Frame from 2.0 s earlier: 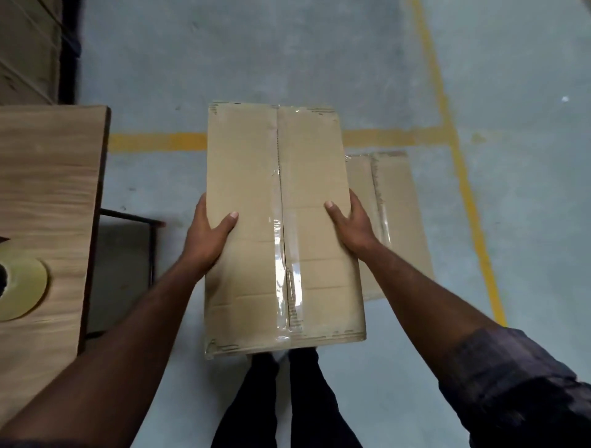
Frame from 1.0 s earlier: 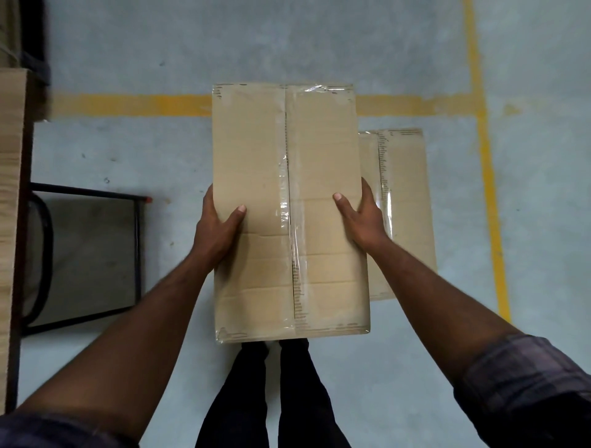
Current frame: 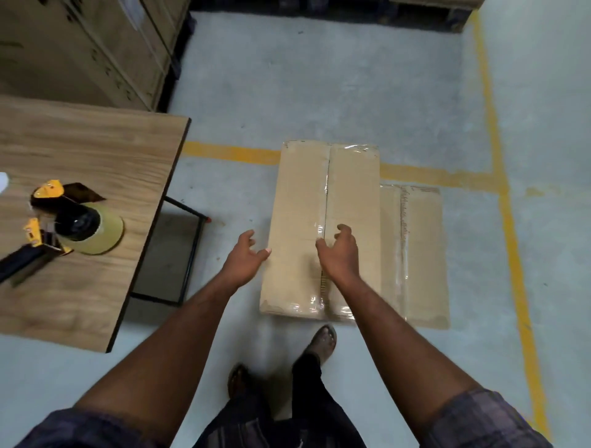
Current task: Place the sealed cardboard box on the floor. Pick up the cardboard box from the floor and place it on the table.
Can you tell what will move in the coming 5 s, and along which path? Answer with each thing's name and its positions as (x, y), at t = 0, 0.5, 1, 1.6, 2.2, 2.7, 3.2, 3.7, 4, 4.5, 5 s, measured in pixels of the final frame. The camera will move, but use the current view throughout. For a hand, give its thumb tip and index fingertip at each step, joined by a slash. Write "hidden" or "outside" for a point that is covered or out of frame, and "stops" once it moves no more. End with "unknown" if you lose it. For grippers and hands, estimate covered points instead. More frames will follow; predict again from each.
left hand: (269, 247)/(252, 230) (80, 353)/(65, 320) outside outside outside outside outside outside outside outside outside
right hand: (319, 241)/(339, 228) (148, 321)/(174, 291) outside outside outside outside outside outside outside outside outside

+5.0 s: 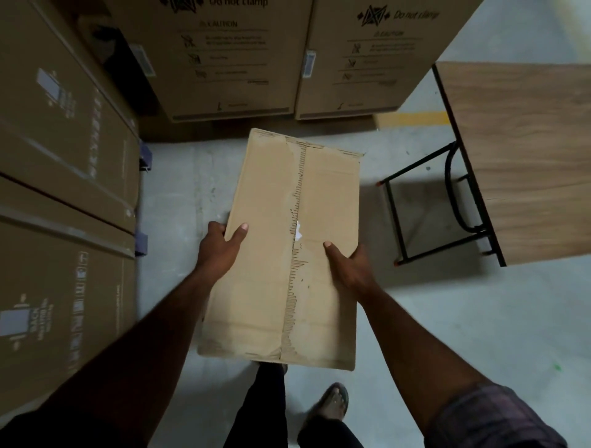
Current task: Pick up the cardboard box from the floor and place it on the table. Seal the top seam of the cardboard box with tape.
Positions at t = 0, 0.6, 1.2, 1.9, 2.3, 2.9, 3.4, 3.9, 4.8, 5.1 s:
cardboard box with scuffed seam: (291, 249) (399, 282) (547, 279) outside outside outside outside outside outside outside
left hand: (245, 225)/(228, 234) (377, 275)/(331, 245) (590, 267)/(550, 241) outside outside outside outside outside outside outside
right hand: (325, 244)/(338, 241) (491, 267)/(481, 262) outside outside outside outside outside outside outside outside

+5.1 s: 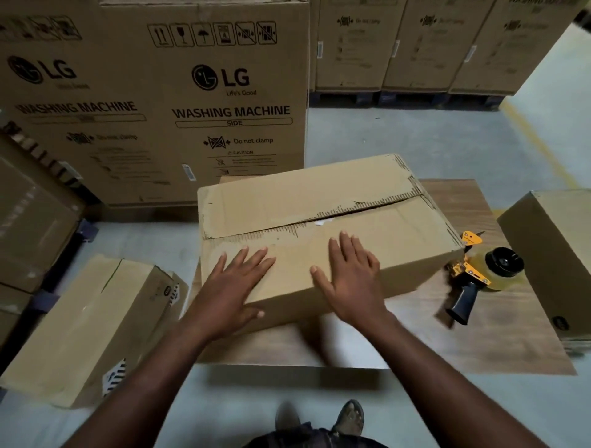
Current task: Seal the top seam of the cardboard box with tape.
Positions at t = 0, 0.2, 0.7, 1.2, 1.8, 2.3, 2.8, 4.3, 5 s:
cardboard box with scuffed seam: (323, 236) (318, 233) (328, 225) (336, 227) stops
orange and black tape dispenser: (480, 268) (480, 268) (480, 268) (480, 268) (478, 266) (478, 263) (538, 172) (261, 173) (259, 187)
left hand: (265, 311)/(271, 252) (279, 300)/(270, 251) (270, 242)/(274, 223) (387, 278)/(395, 272) (487, 286)/(478, 271) (492, 279)/(492, 278) (513, 188)/(528, 198) (224, 198)/(232, 197) (222, 202)/(229, 211)
right hand: (317, 265)/(335, 239) (402, 231)/(420, 214) (416, 243)/(441, 230) (449, 256)/(460, 236) (478, 288)/(479, 295) (478, 264)/(460, 276) (562, 191)/(538, 208) (267, 196)/(281, 189) (265, 204)/(285, 198)

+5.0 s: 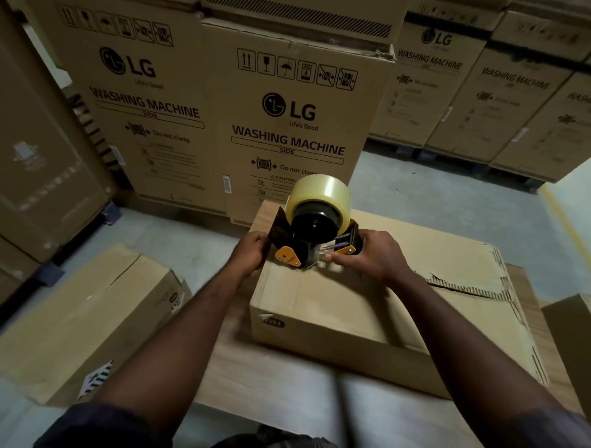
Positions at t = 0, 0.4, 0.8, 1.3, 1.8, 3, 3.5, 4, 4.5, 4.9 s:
orange and black tape dispenser: (314, 229) (314, 230) (315, 231) (365, 244) (388, 251) (467, 277) (477, 279) (535, 290) (542, 293) (549, 311)
left hand: (274, 235)/(278, 245) (263, 249)/(266, 247) (273, 245)/(276, 230) (293, 244)/(299, 229) (323, 266)/(315, 239) (401, 288)/(379, 258) (459, 318)/(435, 301) (490, 322)/(466, 285) (544, 353)/(518, 306) (540, 346)/(514, 294)
right hand: (327, 254)/(343, 250) (325, 255)/(343, 250) (330, 256)/(348, 250) (383, 272)/(396, 263) (415, 279)/(433, 271) (501, 310)/(515, 305) (518, 317)/(533, 313) (577, 331)/(572, 318) (569, 335)/(580, 333) (582, 350)/outside

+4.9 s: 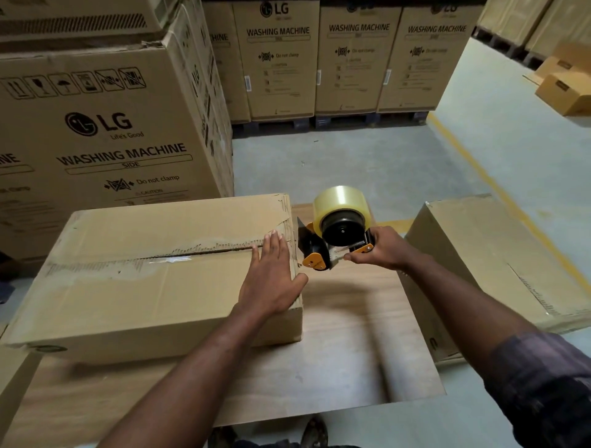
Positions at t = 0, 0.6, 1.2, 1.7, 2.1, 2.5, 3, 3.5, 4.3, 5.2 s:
orange and black tape dispenser: (337, 233) (325, 251) (364, 264) stops
left hand: (302, 269)/(281, 232) (303, 269)/(280, 232) (301, 270)/(280, 232) (300, 267)/(280, 232) (288, 256)/(280, 232) (274, 267)/(275, 236) (213, 259)/(221, 254) (138, 257)/(146, 253) (82, 273)/(93, 251) (86, 221)/(80, 208)
right hand: (348, 257)/(353, 248) (339, 272)/(355, 273) (354, 263)/(352, 284) (305, 232)/(313, 248) (284, 243)/(282, 252) (274, 237)/(287, 219) (249, 252)/(252, 221) (216, 256)/(243, 234) (104, 282)/(125, 254) (1, 305)/(67, 256)

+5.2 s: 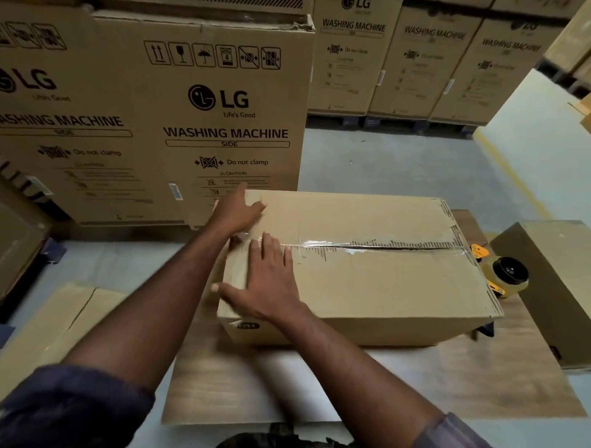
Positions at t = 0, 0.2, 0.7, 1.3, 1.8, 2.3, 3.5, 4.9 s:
cardboard box with scuffed seam: (353, 260) (353, 261) (302, 228) (359, 244) (412, 266) (402, 261) (383, 262) (383, 262)
orange and black tape dispenser: (495, 277) (495, 277) (495, 277) (495, 277) (495, 277) (495, 277) (495, 274) (506, 216)
left hand: (265, 202)/(248, 187) (268, 197)/(255, 190) (211, 220)/(198, 222) (308, 291)/(285, 293) (397, 340)/(364, 324) (426, 374)/(431, 335) (572, 314)/(568, 293) (480, 257)/(502, 266)
right hand: (216, 278)/(254, 236) (215, 280)/(255, 235) (243, 310)/(246, 249) (392, 335)/(365, 285) (453, 363)/(440, 315) (443, 363)/(441, 319) (529, 313)/(524, 315) (569, 278)/(573, 284)

